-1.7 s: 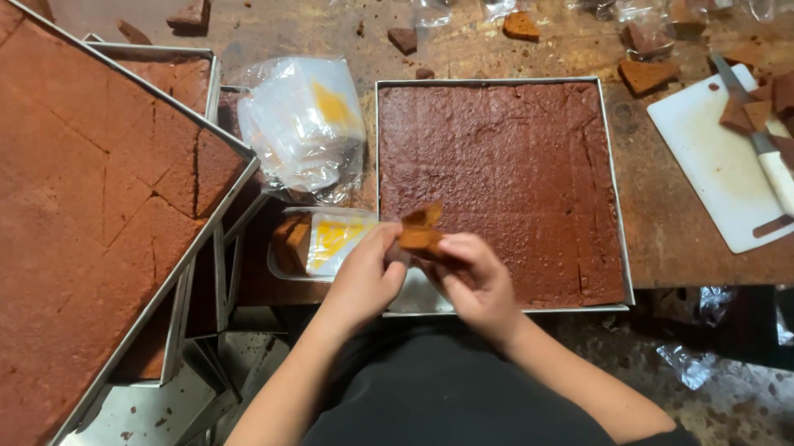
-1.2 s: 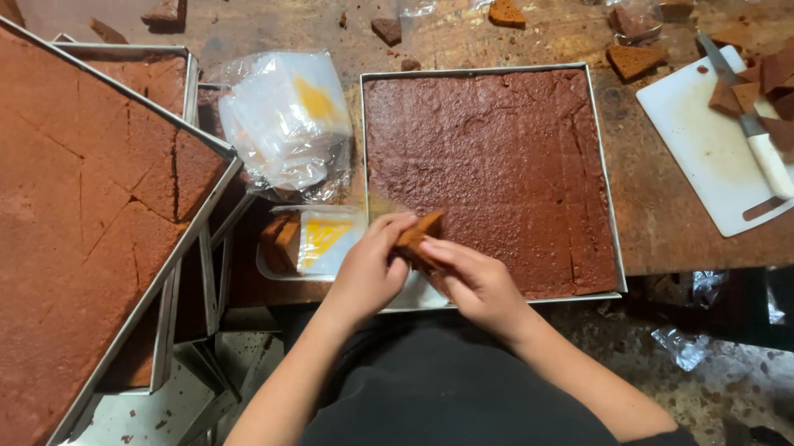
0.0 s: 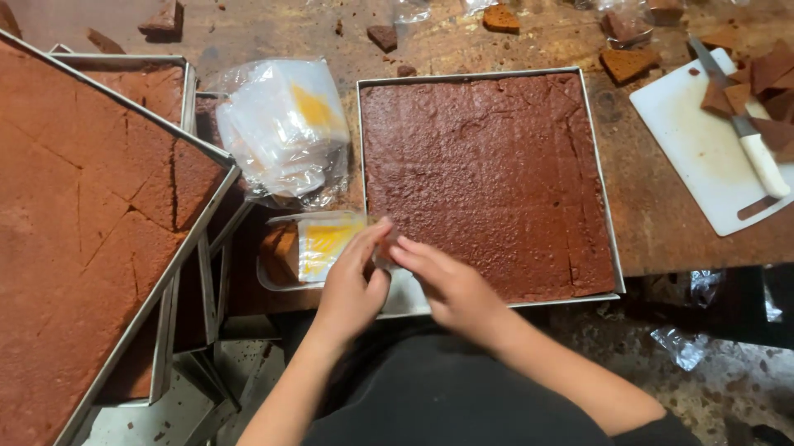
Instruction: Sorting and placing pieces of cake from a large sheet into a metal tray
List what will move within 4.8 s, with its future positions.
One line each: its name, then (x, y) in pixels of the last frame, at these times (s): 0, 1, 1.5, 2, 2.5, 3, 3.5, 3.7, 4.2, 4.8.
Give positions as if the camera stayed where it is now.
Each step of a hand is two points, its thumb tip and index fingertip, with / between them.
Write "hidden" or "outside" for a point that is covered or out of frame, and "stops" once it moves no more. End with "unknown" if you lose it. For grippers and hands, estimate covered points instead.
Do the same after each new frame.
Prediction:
triangular brown cake piece: hidden hidden (433, 248) (419, 237) hidden hidden hidden hidden hidden hidden
triangular brown cake piece: hidden hidden hidden hidden (431, 230) (384, 260) (464, 267) hidden hidden hidden
triangular brown cake piece: hidden hidden hidden hidden hidden hidden hidden hidden (471, 253) (452, 271)
left hand: (374, 266)/(388, 223) (348, 272)/(357, 261) (400, 274)/(415, 230) (425, 287)/(452, 253) (378, 262)/(371, 258) (373, 277)/(387, 235) (384, 275)/(397, 259) (365, 268)/(362, 254) (356, 273)/(354, 265) (377, 268)/(397, 253)
right hand: (424, 283)/(393, 259) (445, 275)/(441, 256) (445, 273)/(445, 242) (439, 276)/(435, 252) (454, 230)/(447, 206) (421, 280)/(397, 259) (485, 259)/(464, 243) (506, 218)/(515, 186) (463, 262)/(466, 227) (456, 294)/(467, 253)

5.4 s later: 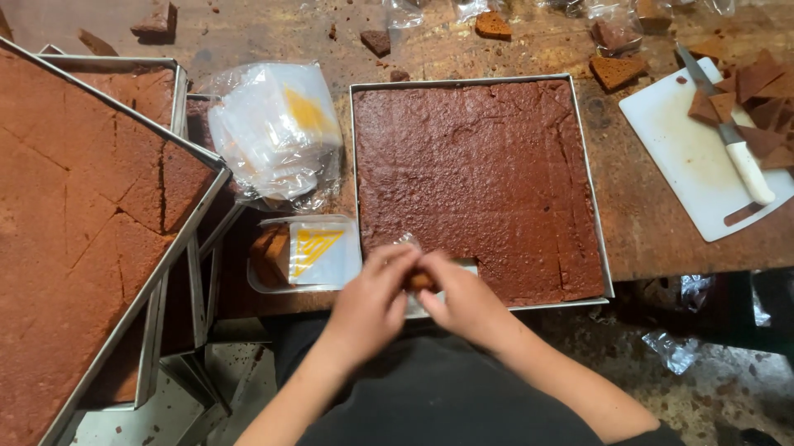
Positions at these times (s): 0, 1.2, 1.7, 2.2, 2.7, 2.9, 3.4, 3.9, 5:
triangular brown cake piece: hidden hidden hidden (506, 228) (461, 286) hidden hidden hidden hidden
triangular brown cake piece: hidden hidden hidden hidden hidden hidden (561, 252) (407, 252) hidden
left hand: (401, 299)/(425, 262) (400, 280)/(414, 234) (355, 273)/(351, 268) (362, 274)/(370, 254) (407, 301)/(433, 278) (356, 279)/(354, 264) (357, 269)/(363, 255) (424, 311)/(449, 272) (342, 267)/(357, 241)
right hand: (422, 294)/(414, 270) (435, 288)/(418, 261) (509, 242)/(526, 224) (511, 235)/(513, 219) (465, 273)/(442, 259) (511, 263)/(499, 246) (552, 267)/(580, 249) (442, 290)/(431, 276) (537, 264)/(551, 229)

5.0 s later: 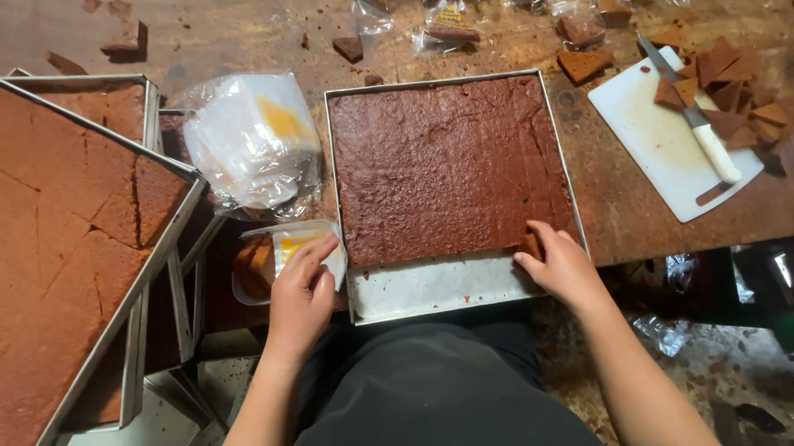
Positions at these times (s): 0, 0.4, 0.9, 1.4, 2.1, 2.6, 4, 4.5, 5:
triangular brown cake piece: (531, 243) (389, 268) hidden hidden hidden hidden hidden hidden hidden
triangular brown cake piece: hidden hidden hidden (555, 249) (507, 189) (451, 240) hidden hidden hidden
triangular brown cake piece: hidden hidden hidden hidden hidden hidden hidden (396, 175) (363, 233)
clear wrapper with yellow print: hidden hidden hidden (303, 250) (360, 245) (420, 240) hidden hidden hidden
left hand: (326, 269)/(339, 241) (379, 284)/(393, 235) (342, 282)/(342, 274) (341, 266)/(342, 270) (368, 276)/(376, 261) (416, 309)/(440, 283) (350, 273)/(341, 273) (334, 278)/(343, 262) (389, 289)/(407, 261)
right hand: (520, 255)/(531, 220) (421, 293)/(399, 275) (536, 241)/(547, 211) (549, 263)/(558, 240) (516, 205)/(517, 176) (450, 249)/(446, 227) (406, 243)/(379, 203) (424, 196)/(409, 160) (395, 271)/(390, 274)

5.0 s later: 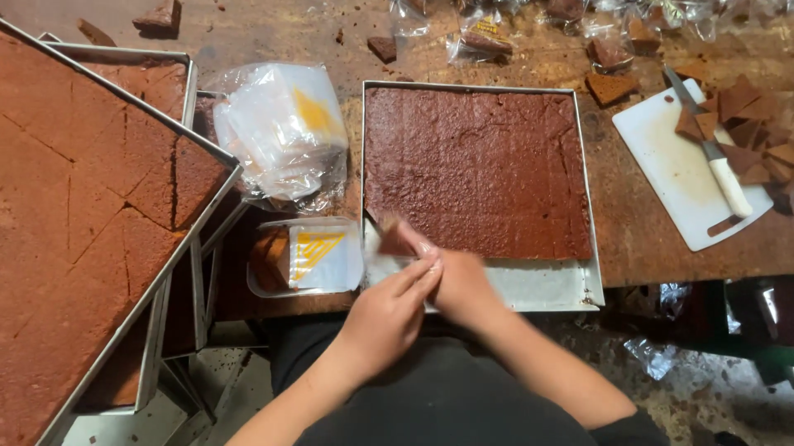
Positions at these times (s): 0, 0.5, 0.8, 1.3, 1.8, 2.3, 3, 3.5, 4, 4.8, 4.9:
triangular brown cake piece: hidden hidden hidden hidden hidden (434, 283) (419, 293) hidden hidden hidden hidden
triangular brown cake piece: hidden hidden hidden hidden hidden (375, 292) (375, 292) (375, 292) (405, 272) hidden hidden
left hand: (418, 296)/(441, 270) (361, 273)/(364, 269) (364, 288)/(362, 279) (355, 286)/(361, 276) (389, 282)/(399, 242) (366, 277)/(358, 270) (377, 291)/(389, 244) (368, 279)/(357, 269) (350, 283)/(355, 269) (360, 285)/(358, 278) (365, 279)/(360, 274)
right hand: (421, 278)/(415, 281) (381, 259)/(374, 220) (379, 259)/(385, 222) (401, 300)/(400, 276) (421, 291)/(397, 270) (455, 277)/(449, 249) (441, 291)/(437, 272) (476, 220)/(509, 169) (406, 293)/(398, 261) (425, 226)/(432, 205) (408, 253)/(429, 215)

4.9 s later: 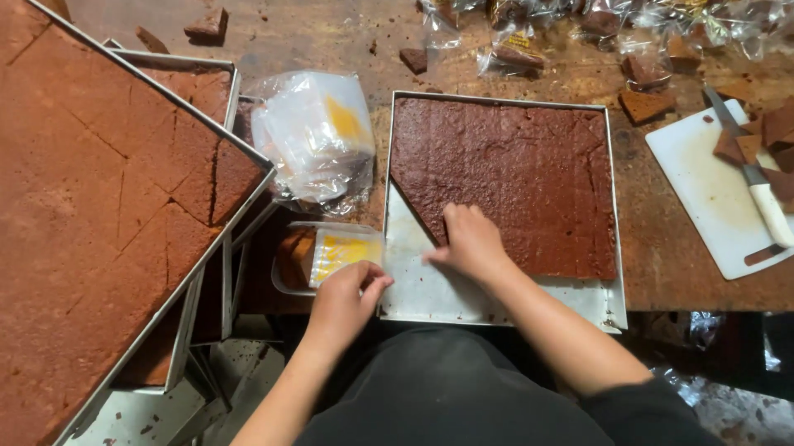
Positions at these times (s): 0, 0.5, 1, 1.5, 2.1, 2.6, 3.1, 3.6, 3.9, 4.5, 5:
triangular brown cake piece: hidden hidden hidden hidden hidden (481, 243) (474, 269) hidden hidden hidden hidden
triangular brown cake piece: hidden hidden hidden hidden hidden hidden hidden (503, 245) (492, 268) (465, 271) (485, 247)
clear wrapper with yellow print: hidden hidden hidden hidden hidden hidden hidden hidden hidden (354, 260) (419, 252)
left hand: (385, 283)/(381, 278) (376, 277)/(393, 245) (389, 277)/(383, 265) (382, 275)/(390, 258) (386, 290)/(383, 281) (353, 282)/(372, 264) (416, 310)/(441, 278) (369, 280)/(372, 272) (369, 280)/(372, 289) (374, 293)/(391, 266) (435, 312)/(455, 273)
right hand: (428, 260)/(452, 224) (430, 270)/(425, 238) (508, 246)/(494, 213) (451, 290)/(452, 270) (471, 254)/(491, 204) (490, 257)/(486, 217) (490, 275)/(470, 268) (497, 260)/(508, 233) (491, 288)/(500, 260) (477, 286)/(489, 285) (446, 306)/(433, 275)

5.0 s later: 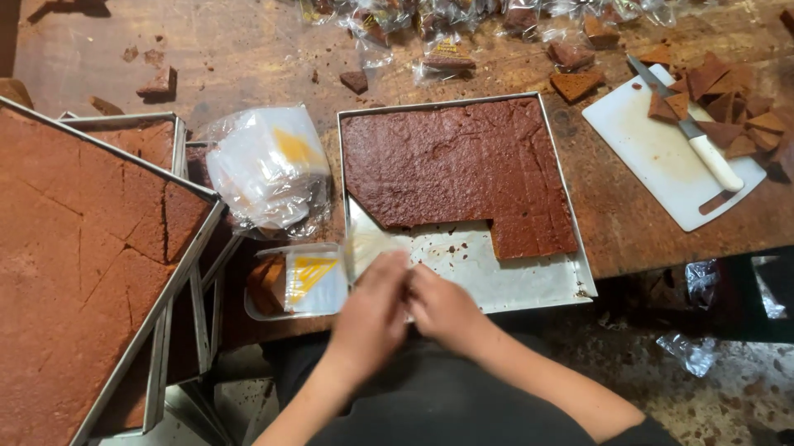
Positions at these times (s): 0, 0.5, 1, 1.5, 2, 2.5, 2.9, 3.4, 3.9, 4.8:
triangular brown cake piece: (440, 237) (453, 205) hidden hidden hidden hidden hidden hidden hidden hidden
triangular brown cake piece: (436, 296) (436, 296) (413, 273) (453, 288) hidden hidden hidden hidden hidden hidden
square brown cake piece: hidden hidden hidden hidden hidden hidden hidden (511, 236) (493, 244) (476, 245)
triangular brown cake piece: hidden hidden hidden hidden hidden hidden hidden hidden (519, 276) (397, 296)
clear wrapper with yellow print: (372, 251) (449, 197) hidden hidden hidden hidden hidden hidden hidden hidden
clear wrapper with yellow print: hidden hidden (433, 220) (427, 256) (420, 295) (429, 313) (460, 347) hidden hidden hidden
left hand: (397, 305)/(408, 265) (351, 296)/(347, 290) (371, 302)/(381, 271) (398, 325)/(418, 300) (414, 304)/(415, 273) (418, 310)/(402, 284) (412, 311)/(417, 299) (397, 296)/(396, 291) (355, 288)/(363, 288) (383, 297)/(392, 252)
right hand: (408, 299)/(392, 271) (454, 255)/(455, 218) (416, 278)/(418, 251) (459, 264)/(456, 266) (412, 314)/(409, 251) (436, 304)/(433, 301) (453, 328)/(459, 333) (523, 261)/(515, 215) (530, 288)/(522, 269) (408, 299)/(387, 274)

